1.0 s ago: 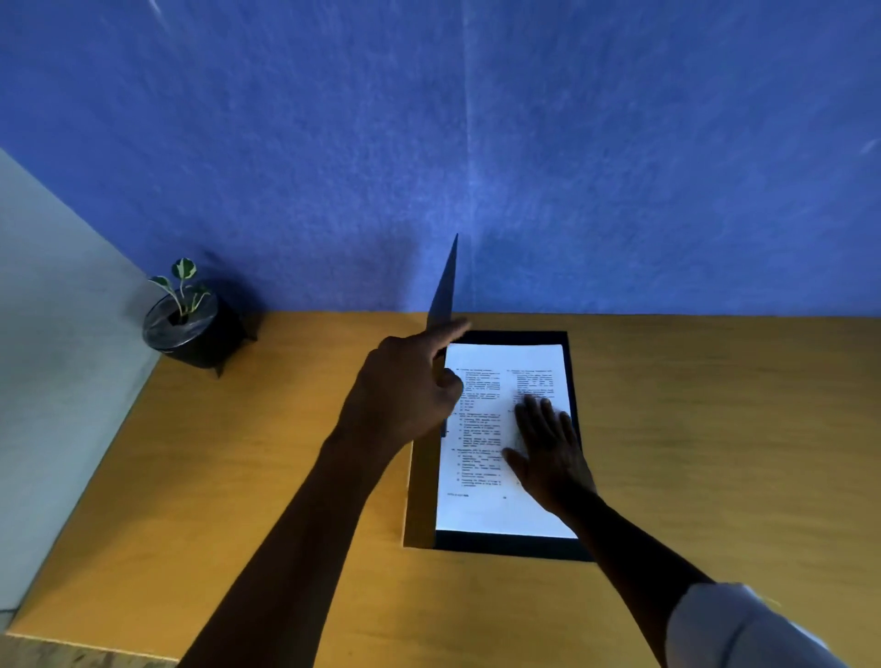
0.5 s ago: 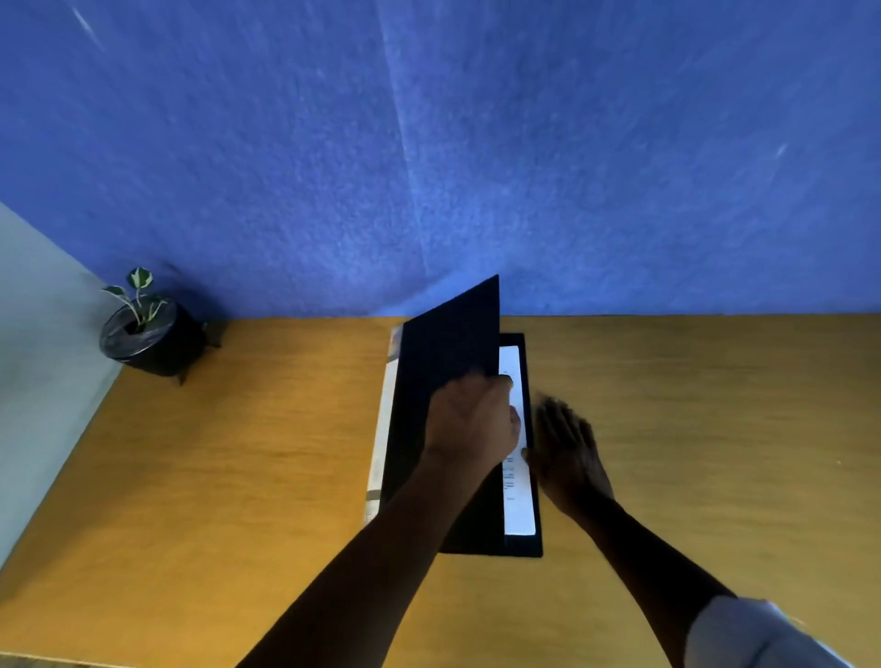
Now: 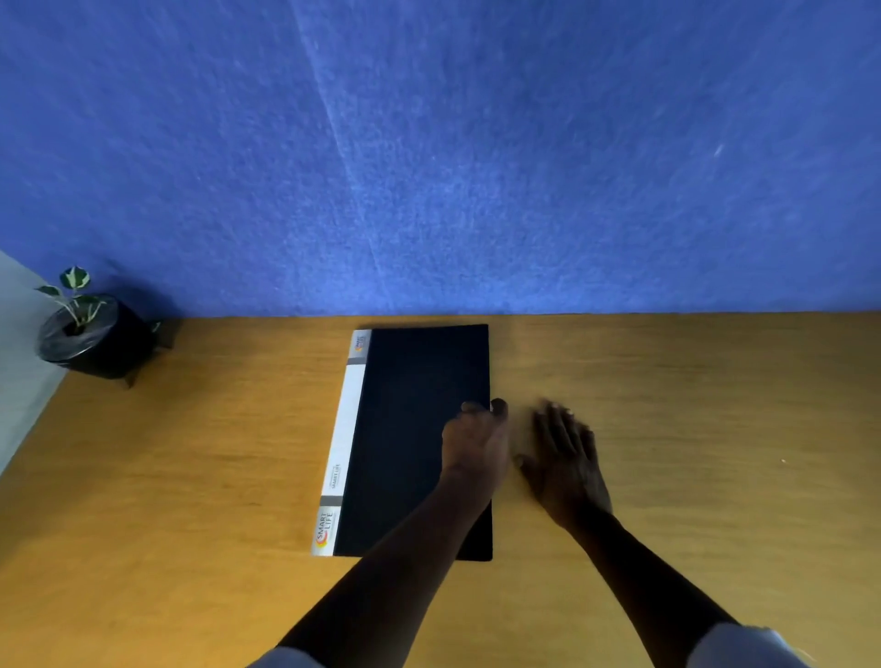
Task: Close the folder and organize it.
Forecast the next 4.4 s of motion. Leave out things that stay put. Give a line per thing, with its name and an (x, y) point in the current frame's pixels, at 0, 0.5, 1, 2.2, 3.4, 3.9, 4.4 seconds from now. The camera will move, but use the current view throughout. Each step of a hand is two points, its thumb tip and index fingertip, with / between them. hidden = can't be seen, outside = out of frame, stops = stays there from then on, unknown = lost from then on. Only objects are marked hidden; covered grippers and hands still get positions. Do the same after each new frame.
black folder with white spine: (412, 439) (411, 442) (409, 443) (403, 440) (306, 417) stops
left hand: (500, 440)/(493, 402) (502, 449)/(487, 409) (468, 442)/(462, 420) (354, 428)/(339, 419) (253, 402)/(242, 395) (251, 401)/(237, 396) (295, 421)/(276, 381)
right hand: (524, 456)/(543, 409) (522, 454)/(544, 411) (505, 453)/(522, 410) (443, 467)/(476, 424) (348, 420)/(378, 385) (347, 421)/(375, 387) (320, 428)/(354, 390)

